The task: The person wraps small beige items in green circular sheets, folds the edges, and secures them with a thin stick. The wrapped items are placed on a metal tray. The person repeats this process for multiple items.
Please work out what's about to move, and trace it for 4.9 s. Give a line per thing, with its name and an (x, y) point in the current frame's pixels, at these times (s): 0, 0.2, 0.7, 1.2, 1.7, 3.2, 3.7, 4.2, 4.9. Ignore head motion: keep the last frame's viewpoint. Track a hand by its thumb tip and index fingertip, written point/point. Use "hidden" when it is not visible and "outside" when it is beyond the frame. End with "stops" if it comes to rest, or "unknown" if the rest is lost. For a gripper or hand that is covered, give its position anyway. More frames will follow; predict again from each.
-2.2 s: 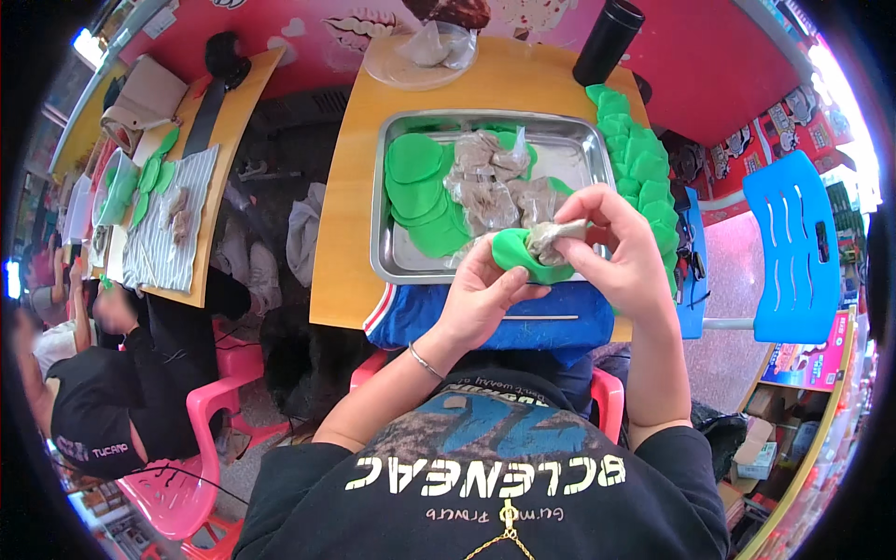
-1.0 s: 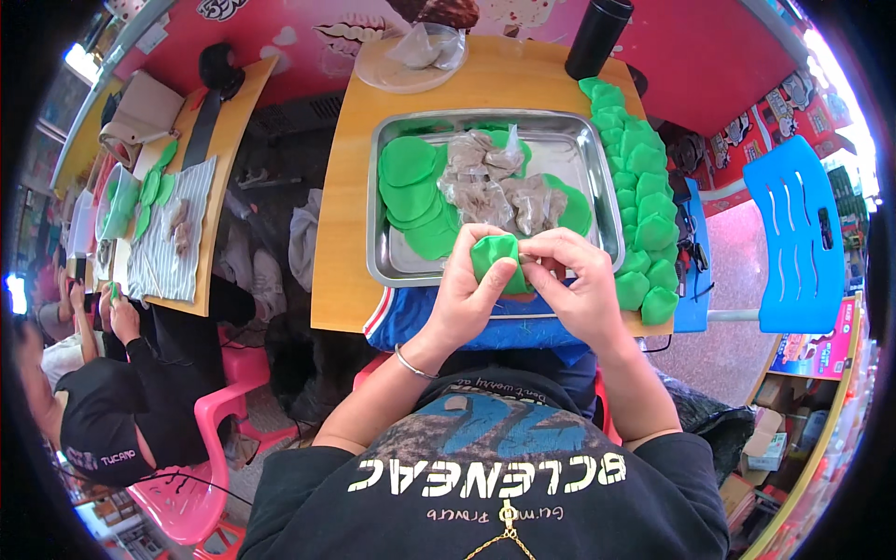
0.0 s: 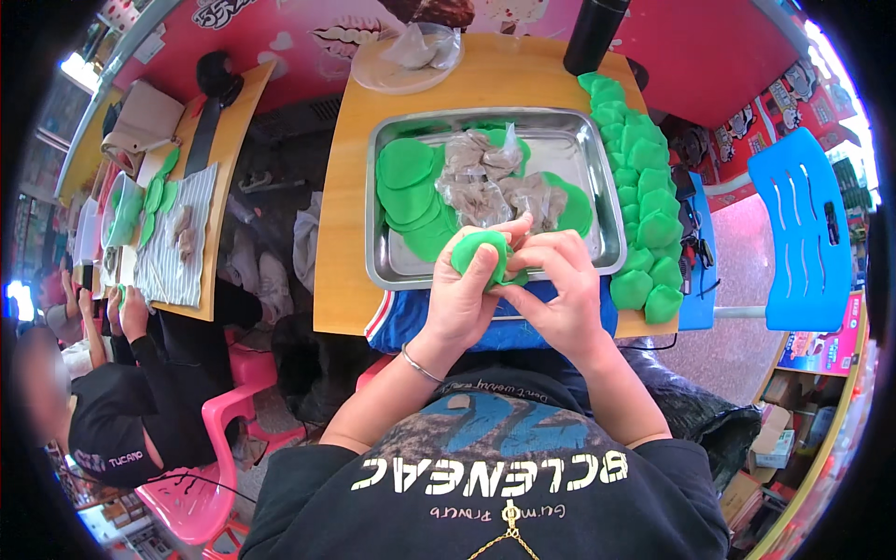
green round fabric sheet: (482, 256) (477, 257) (483, 264) (496, 268) (490, 248) (492, 254) (509, 265) (521, 260) (510, 255)
left hand: (484, 247)/(504, 228) (484, 251)/(504, 227) (479, 251)/(502, 242) (489, 250)/(497, 249) (505, 248)/(507, 227) (500, 261)/(506, 237) (501, 253)/(499, 238) (501, 251)/(493, 232) (494, 255)/(484, 229)
right hand: (513, 285)/(515, 257) (502, 284)/(499, 260) (499, 290)/(511, 269) (509, 285)/(531, 271) (505, 284)/(511, 257) (511, 280)/(514, 259) (520, 272)/(523, 255) (533, 262)/(544, 228) (518, 275)/(516, 242)

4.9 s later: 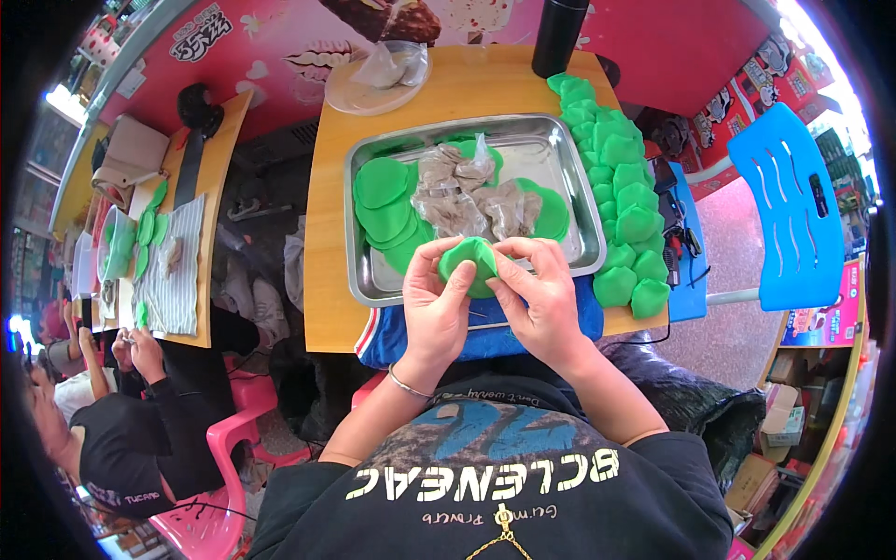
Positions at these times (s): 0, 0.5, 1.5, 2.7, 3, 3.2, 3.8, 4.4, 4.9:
green round fabric sheet: (469, 266) (475, 270) (513, 269) (632, 237) (637, 244) stops
green round fabric sheet: (381, 182) (381, 182) (381, 182) (381, 182) (381, 182) (381, 182) (376, 189) (449, 284) (476, 261)
left hand: (467, 266)/(455, 241) (471, 267)/(461, 244) (422, 250)/(497, 235) (285, 556)/outside outside (280, 539)/(354, 502) (354, 237)/(343, 218) (467, 289)/(456, 264) (474, 289)/(457, 280)
right hand: (493, 283)/(487, 251) (501, 274)/(515, 263) (520, 250)/(528, 249) (623, 217)/(630, 200) (436, 211)/(430, 194) (394, 203)/(387, 192) (391, 179)/(391, 176) (483, 282)/(473, 253) (477, 289)/(482, 267)

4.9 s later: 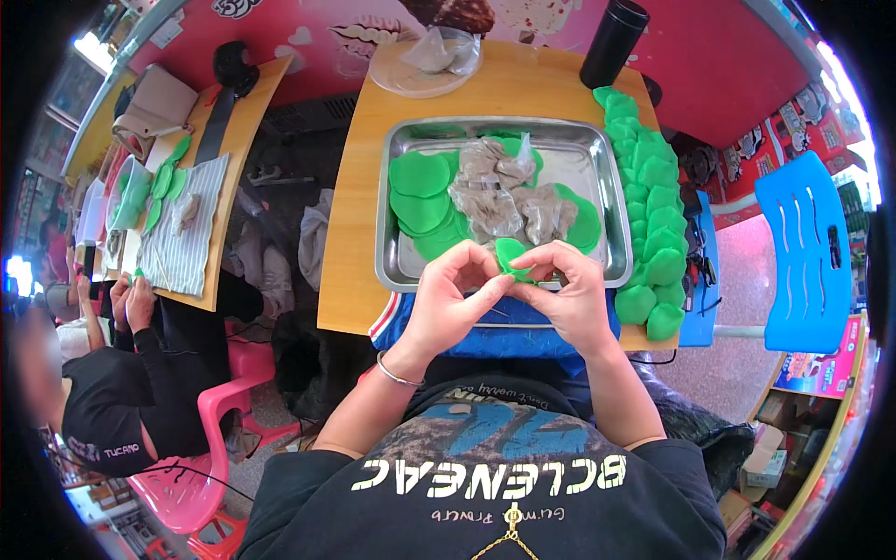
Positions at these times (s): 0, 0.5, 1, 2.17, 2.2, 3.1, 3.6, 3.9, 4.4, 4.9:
green round fabric sheet: (514, 260) (529, 245) (526, 234) (494, 231) (496, 230) (502, 248) (493, 264) (496, 262) (499, 275) (499, 273)
left hand: (508, 288)/(492, 276) (505, 262)/(506, 240) (510, 265)/(505, 244) (493, 244)/(483, 240) (491, 242)/(481, 238) (491, 257)/(496, 256) (476, 257)/(496, 258) (486, 257)/(493, 266) (482, 274)/(488, 274) (477, 283)/(508, 268)
right hand: (511, 288)/(519, 267) (515, 272)/(520, 261) (529, 245)/(540, 230) (510, 249)/(516, 238) (509, 252)/(517, 241) (517, 243)/(533, 242) (512, 251)/(511, 243) (513, 263)/(515, 248) (516, 256)/(528, 249) (518, 250)/(531, 243)

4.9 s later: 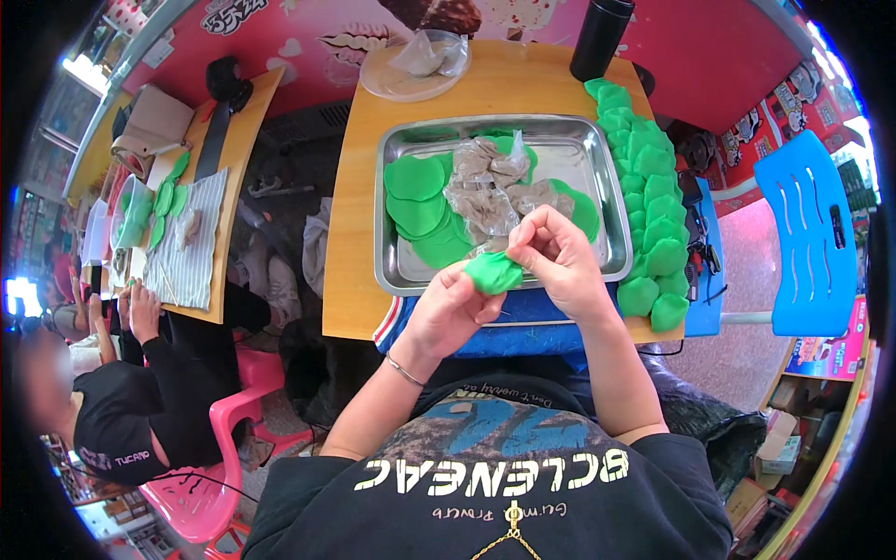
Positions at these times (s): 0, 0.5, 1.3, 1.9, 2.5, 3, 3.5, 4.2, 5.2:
green round fabric sheet: (494, 272) (498, 256) (512, 267) (495, 275) (494, 274) (496, 292) (470, 289) (467, 270) (487, 276)
thin wooden stick: (525, 323) (525, 323) (525, 323) (525, 323) (525, 323) (525, 323) (513, 322) (544, 271) (511, 288)
left hand: (471, 283)/(502, 267) (475, 260)/(495, 251) (509, 303)/(511, 287) (500, 301)/(491, 288) (469, 236)/(480, 254) (477, 243)/(473, 253) (469, 263)/(460, 264) (452, 265)/(466, 253) (469, 278)/(488, 272)
right hand: (512, 248)/(524, 241) (503, 262)/(506, 244) (512, 234)/(515, 235) (510, 245)/(512, 246) (496, 274)/(501, 255) (487, 270)/(497, 258) (526, 324)/(525, 311) (565, 281)/(562, 268) (523, 294)/(520, 285)

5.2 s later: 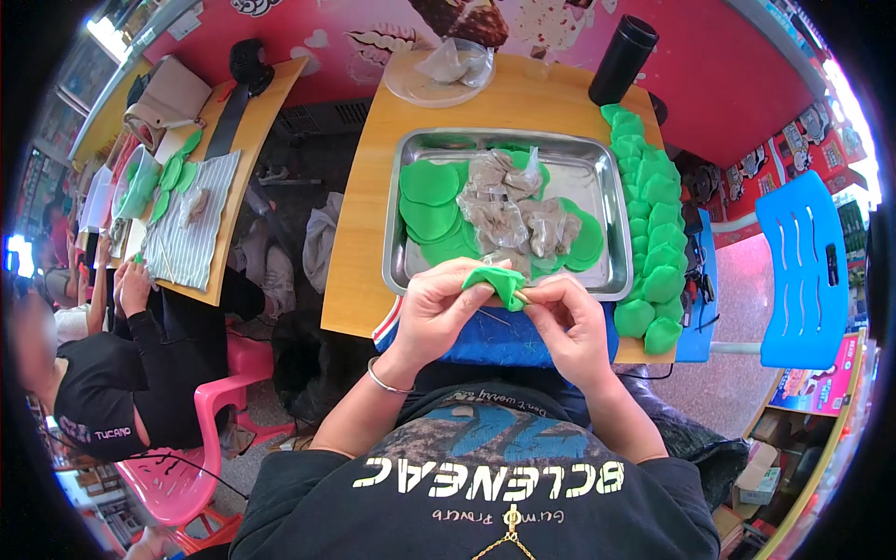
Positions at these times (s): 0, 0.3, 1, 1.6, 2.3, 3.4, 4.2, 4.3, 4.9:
green round fabric sheet: (497, 284) (494, 273) (521, 302) (534, 278) (524, 285) (511, 280) (516, 293) (510, 285) (504, 279)
thin wooden stick: (524, 297) (529, 278) hidden hidden hidden hidden hidden hidden hidden
left hand: (480, 284)/(498, 280) (477, 273)/(494, 268) (484, 286)/(505, 249) (498, 282)/(509, 275) (503, 291)/(506, 278) (488, 279)/(484, 274) (489, 281)/(483, 276) (475, 273)/(471, 270) (474, 271)/(478, 257)
right hand: (529, 305)/(527, 296) (535, 300)/(535, 292) (526, 308)/(521, 301) (544, 303)/(547, 288) (534, 314)/(543, 277) (535, 305)/(538, 271) (534, 302)/(535, 274) stops

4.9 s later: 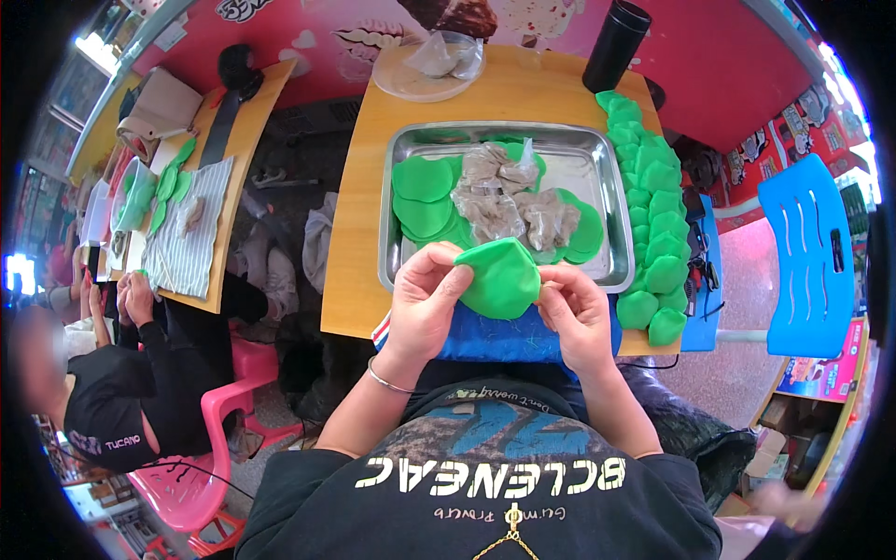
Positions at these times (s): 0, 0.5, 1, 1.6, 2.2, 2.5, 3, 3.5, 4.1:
green round fabric sheet: (498, 277) (463, 266) (445, 266) (454, 307) (485, 321) (484, 318) (487, 263) (485, 254) (499, 262)
beige filling in clear plastic: (547, 218) (547, 218) (547, 218) (548, 224) (523, 275) (522, 274) (564, 240) (568, 241) (549, 245)
thin wooden stick: hidden (530, 278) (509, 310) (533, 317) stops
left hand: (468, 270)/(471, 255) (430, 248)/(437, 245) (425, 257)/(424, 250) (460, 250)/(465, 256) (507, 257)/(518, 255) (502, 254)/(512, 248) (468, 238)/(471, 238) (464, 238)/(466, 237) (512, 262)/(511, 258)
right hand: (536, 296)/(531, 274) (538, 302)/(533, 284) (534, 314)/(521, 296) (560, 220)/(557, 207) (537, 250)/(540, 244) (521, 267)/(524, 266) (555, 263)/(553, 240) (550, 264)/(555, 239) (533, 267)/(534, 247)

